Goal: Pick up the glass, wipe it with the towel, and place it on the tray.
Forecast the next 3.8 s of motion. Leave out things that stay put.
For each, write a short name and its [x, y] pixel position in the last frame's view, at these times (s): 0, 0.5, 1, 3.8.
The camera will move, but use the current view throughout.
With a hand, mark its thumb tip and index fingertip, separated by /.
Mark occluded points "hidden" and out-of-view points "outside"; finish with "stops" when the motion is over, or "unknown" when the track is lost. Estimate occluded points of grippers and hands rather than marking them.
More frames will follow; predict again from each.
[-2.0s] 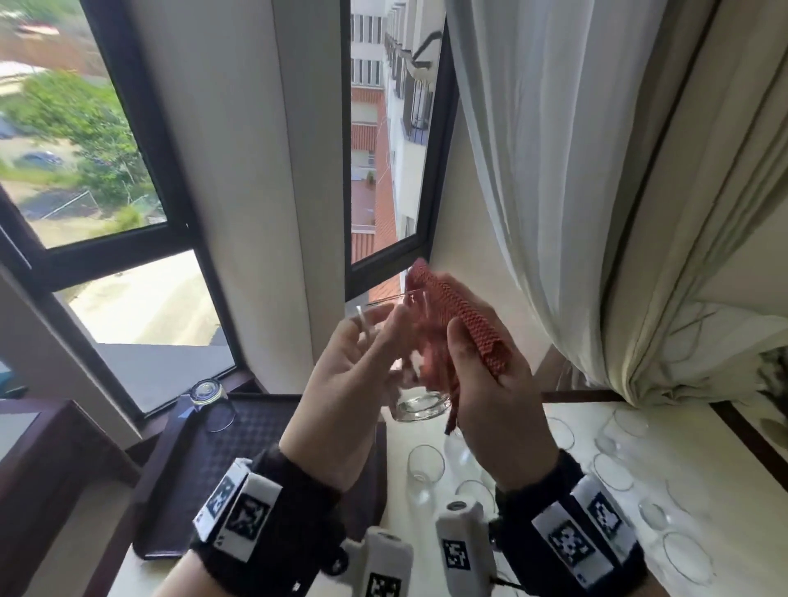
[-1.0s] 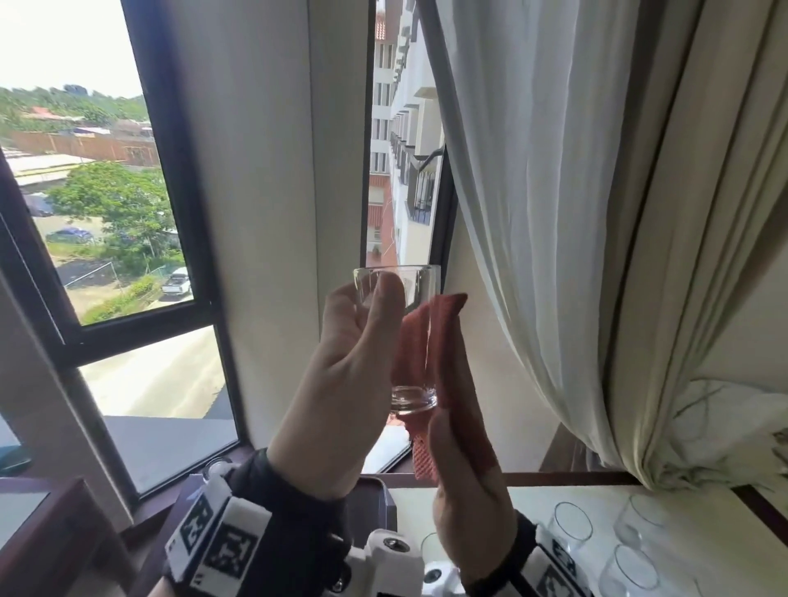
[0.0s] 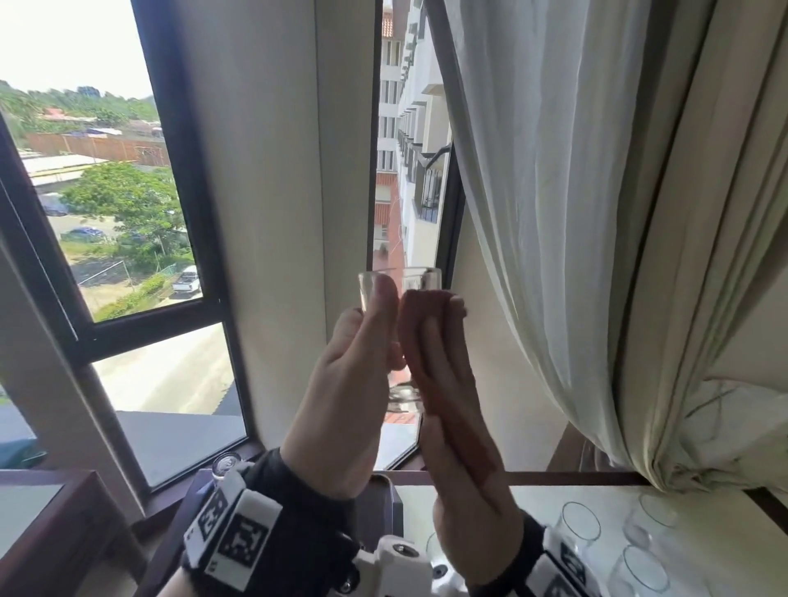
clear drinking glass: [400, 338] [397, 338] [401, 335] [421, 361]
red knitted towel: [441, 375] [432, 360] [446, 363] hidden
left hand: [386, 271]/[411, 316] [381, 274]/[420, 308] [386, 272]/[432, 310] [404, 302]/[418, 325]
right hand: [420, 405]/[411, 328] [423, 398]/[411, 321] [447, 390]/[438, 330] unknown

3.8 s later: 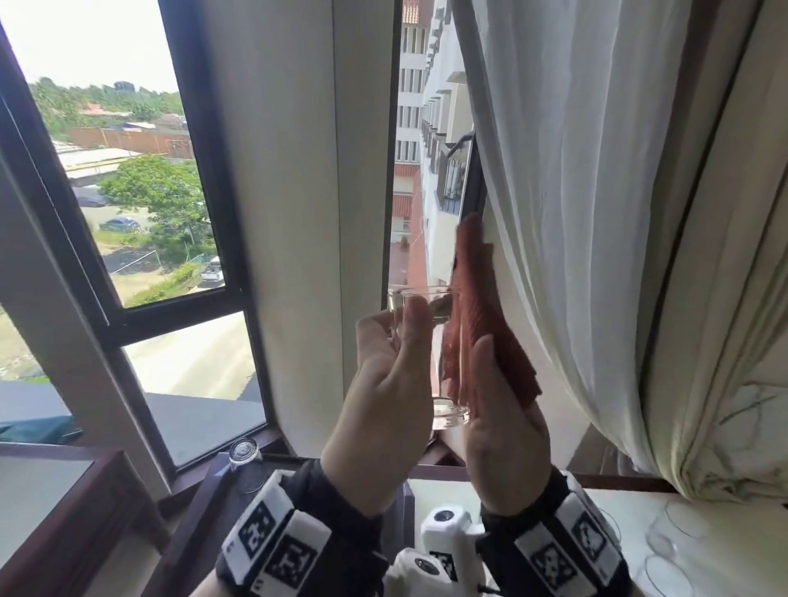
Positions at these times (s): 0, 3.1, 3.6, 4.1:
clear drinking glass: [430, 357] [410, 321] [397, 306] [383, 305]
red knitted towel: hidden [449, 393] [441, 395] [432, 398]
left hand: [412, 294]/[429, 319] [383, 260]/[417, 296] [368, 252]/[410, 282] [381, 253]/[416, 287]

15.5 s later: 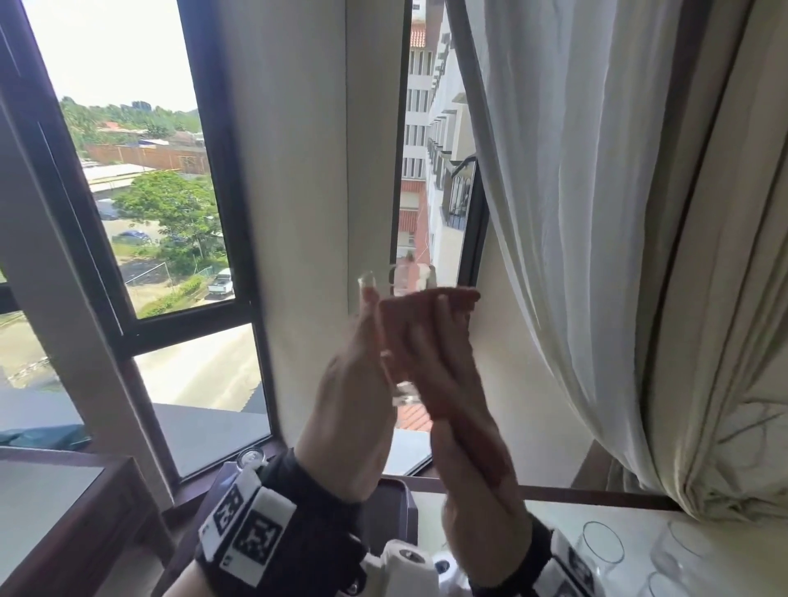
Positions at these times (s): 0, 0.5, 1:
clear drinking glass: [399, 332] [431, 364] [424, 372]
red knitted towel: [437, 369] [451, 353] [465, 337]
left hand: [374, 286]/[446, 320] [406, 307]/[442, 337] [391, 312]/[438, 337]

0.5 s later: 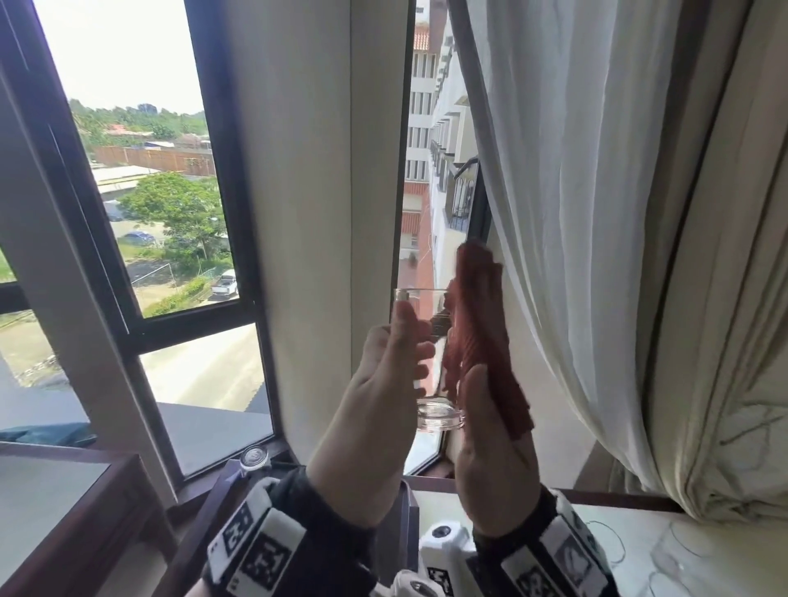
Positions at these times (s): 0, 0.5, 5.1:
clear drinking glass: [432, 359] [425, 367] [376, 346]
red knitted towel: [452, 347] [465, 331] hidden
left hand: [408, 303]/[444, 334] [394, 308]/[439, 334] [355, 295]/[382, 303]

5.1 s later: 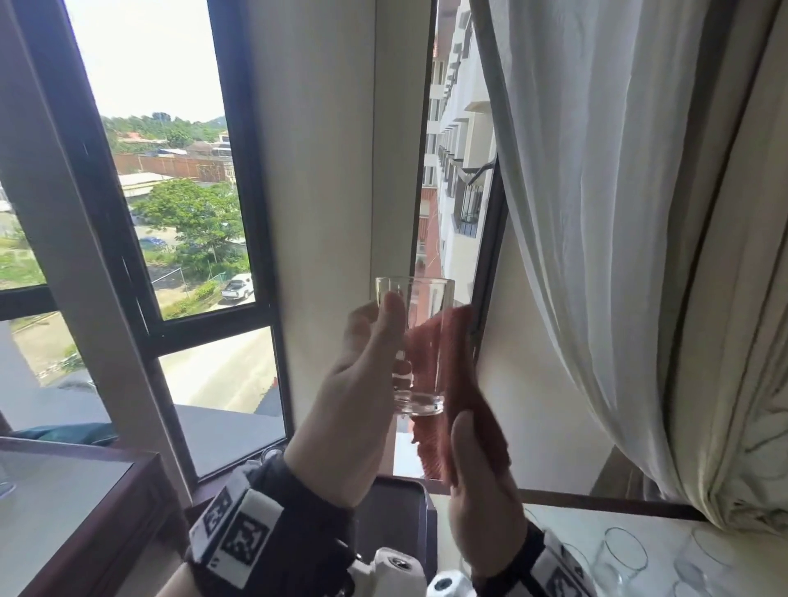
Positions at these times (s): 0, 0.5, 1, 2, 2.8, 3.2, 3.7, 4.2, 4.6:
clear drinking glass: [415, 346] [396, 334] [380, 326] [420, 389] [429, 386] [420, 378] [419, 360] [432, 354] [433, 352]
red knitted towel: hidden [434, 403] [422, 440] [488, 347] [480, 379] [465, 358] [491, 365] [499, 368] [488, 372]
left hand: [397, 297]/[418, 305] [367, 295]/[401, 297] [408, 301]/[405, 294] [444, 436]/[403, 353] [446, 434]/[409, 359] [441, 433]/[403, 347] [446, 405]/[398, 332] [458, 403]/[405, 349] [452, 353]/[458, 373]

